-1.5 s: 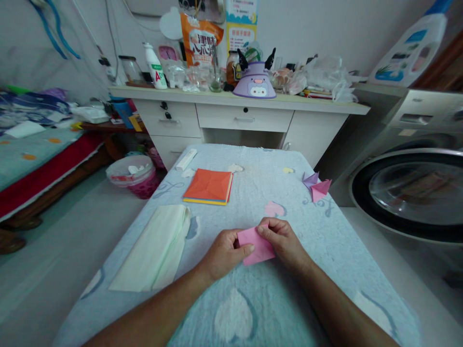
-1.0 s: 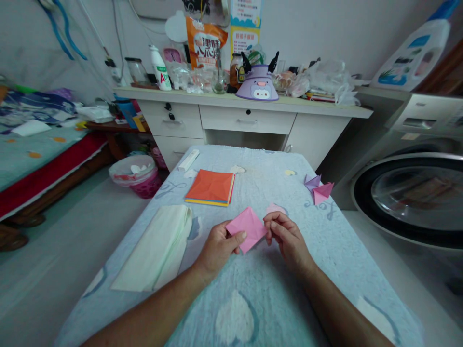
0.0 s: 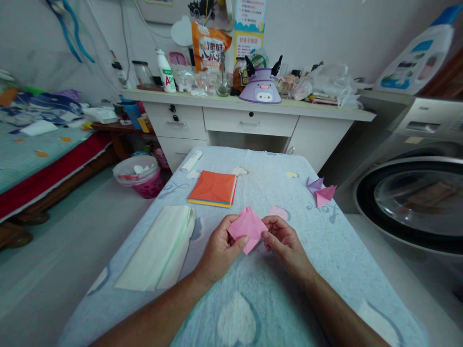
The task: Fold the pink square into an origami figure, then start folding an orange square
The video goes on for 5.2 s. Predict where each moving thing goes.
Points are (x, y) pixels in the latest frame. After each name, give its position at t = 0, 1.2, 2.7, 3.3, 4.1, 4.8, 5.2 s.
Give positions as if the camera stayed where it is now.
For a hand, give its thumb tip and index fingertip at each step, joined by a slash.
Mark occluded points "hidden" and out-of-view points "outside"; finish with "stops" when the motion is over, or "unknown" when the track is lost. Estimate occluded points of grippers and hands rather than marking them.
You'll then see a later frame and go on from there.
left hand: (248, 237)/(245, 224) (246, 238)/(248, 237) (244, 243)/(252, 243) (241, 246)/(252, 244) (241, 243)/(252, 221) (244, 247)/(251, 225) (244, 249)/(252, 229)
right hand: (264, 232)/(262, 226) (266, 232)/(264, 225) (267, 234)/(264, 230) (265, 235)/(262, 232) (269, 236)/(259, 230) (269, 237)/(263, 241) (267, 238)/(265, 240)

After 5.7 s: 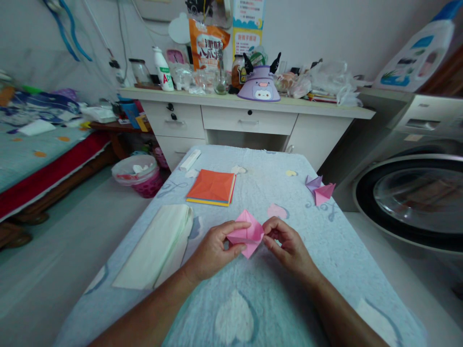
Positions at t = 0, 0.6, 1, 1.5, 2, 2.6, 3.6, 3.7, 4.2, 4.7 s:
pink folded origami paper: (247, 233) (244, 231) (244, 230) (245, 229) (243, 231) (248, 232) (257, 244) (257, 244) (252, 237) (248, 228)
left hand: (243, 246)/(250, 226) (241, 242)/(248, 223) (241, 243)/(250, 225) (245, 244)/(251, 229) (244, 244)/(245, 215) (254, 242)/(256, 239) (258, 253)/(256, 258) (258, 255)/(256, 258) (247, 244)/(249, 224) (243, 238)/(241, 219)
right hand: (263, 236)/(264, 237) (258, 243)/(255, 236) (258, 242)/(254, 236) (258, 244)/(253, 244) (254, 242)/(255, 237) (256, 238)/(260, 227) (268, 228)/(272, 243) (269, 227)/(274, 244) (262, 232)/(264, 230) (262, 234)/(263, 227)

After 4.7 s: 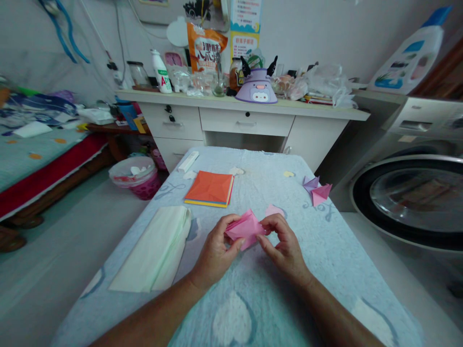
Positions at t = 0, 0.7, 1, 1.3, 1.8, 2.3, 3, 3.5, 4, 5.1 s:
pink folded origami paper: (246, 229) (246, 228) (246, 229) (240, 221) (239, 225) (239, 226) (239, 227) (239, 233) (239, 234) (242, 237)
left hand: (241, 239)/(239, 220) (241, 239)/(249, 234) (241, 238)/(247, 237) (238, 232)/(240, 229) (241, 233)/(241, 227) (241, 236)/(243, 233) (238, 239)/(248, 232) (239, 244)/(248, 236) (240, 245)/(248, 237) (228, 251)/(248, 250)
right hand: (259, 235)/(261, 227) (258, 238)/(257, 235) (261, 238)/(260, 230) (269, 231)/(265, 228) (264, 235)/(256, 224) (264, 237)/(254, 226) (262, 239)/(255, 226) (260, 241)/(252, 229) (261, 241)/(254, 229) (260, 240)/(253, 244)

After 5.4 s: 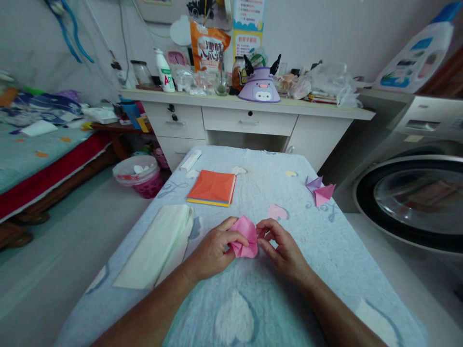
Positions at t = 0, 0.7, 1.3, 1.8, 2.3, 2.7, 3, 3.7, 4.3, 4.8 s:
left hand: (234, 248)/(250, 250) (232, 247)/(249, 246) (235, 245)/(244, 246) (240, 247)/(244, 246) (236, 248)/(246, 252) (241, 249)/(247, 252) (240, 251)/(248, 253) (242, 249)/(246, 249) (245, 242)/(245, 241) (245, 242)/(246, 228)
right hand: (259, 240)/(256, 233) (263, 238)/(255, 230) (263, 241)/(254, 245) (260, 243)/(256, 248) (256, 244)/(256, 229) (254, 248)/(256, 246) (254, 245)/(256, 246) (256, 241)/(258, 245) (256, 243)/(248, 243) (256, 243)/(247, 243)

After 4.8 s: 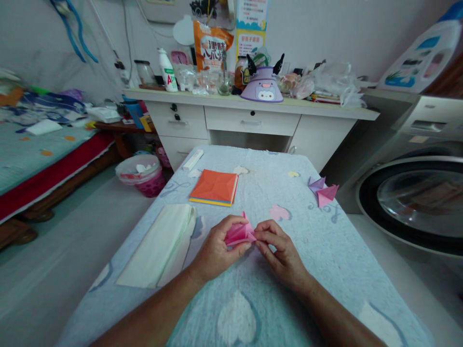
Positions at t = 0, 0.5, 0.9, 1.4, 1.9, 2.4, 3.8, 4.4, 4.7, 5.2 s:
pink folded origami paper: (242, 231) (243, 231) (243, 234) (245, 239) (244, 246) (245, 251) (242, 245) (254, 225) (254, 223) (252, 226)
left hand: (247, 242)/(249, 228) (249, 240)/(251, 240) (248, 241)/(248, 234) (246, 241)/(248, 229) (250, 240)/(248, 243) (248, 236)/(248, 246) (237, 224)/(236, 224) (244, 232)/(239, 210) (251, 238)/(252, 228) (247, 232)/(247, 234)
right hand: (258, 243)/(250, 243) (257, 242)/(256, 243) (257, 242)/(254, 246) (255, 244)/(253, 250) (252, 245)/(251, 253) (251, 247)/(253, 258) (255, 244)/(240, 225) (256, 237)/(248, 228) (256, 235)/(251, 225) (255, 235)/(256, 234)

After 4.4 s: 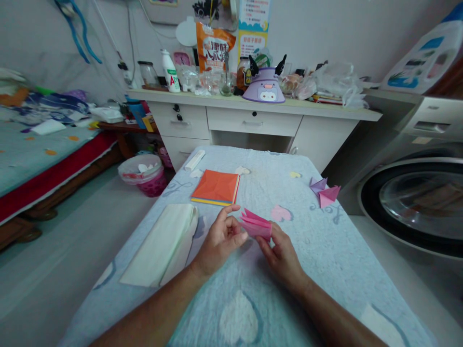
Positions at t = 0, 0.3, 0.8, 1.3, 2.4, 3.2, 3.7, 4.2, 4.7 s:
left hand: (246, 232)/(241, 210) (253, 238)/(254, 228) (249, 232)/(248, 235) (247, 235)/(245, 225) (245, 233)/(247, 234) (243, 236)/(255, 229) (245, 237)/(254, 231) (245, 238)/(251, 225) (250, 239)/(250, 240)
right hand: (258, 238)/(250, 228) (257, 236)/(253, 225) (257, 236)/(257, 235) (261, 236)/(263, 218) (270, 230)/(274, 221) (266, 236)/(262, 227) (265, 240)/(258, 230) (266, 239)/(253, 229) (262, 238)/(261, 236)

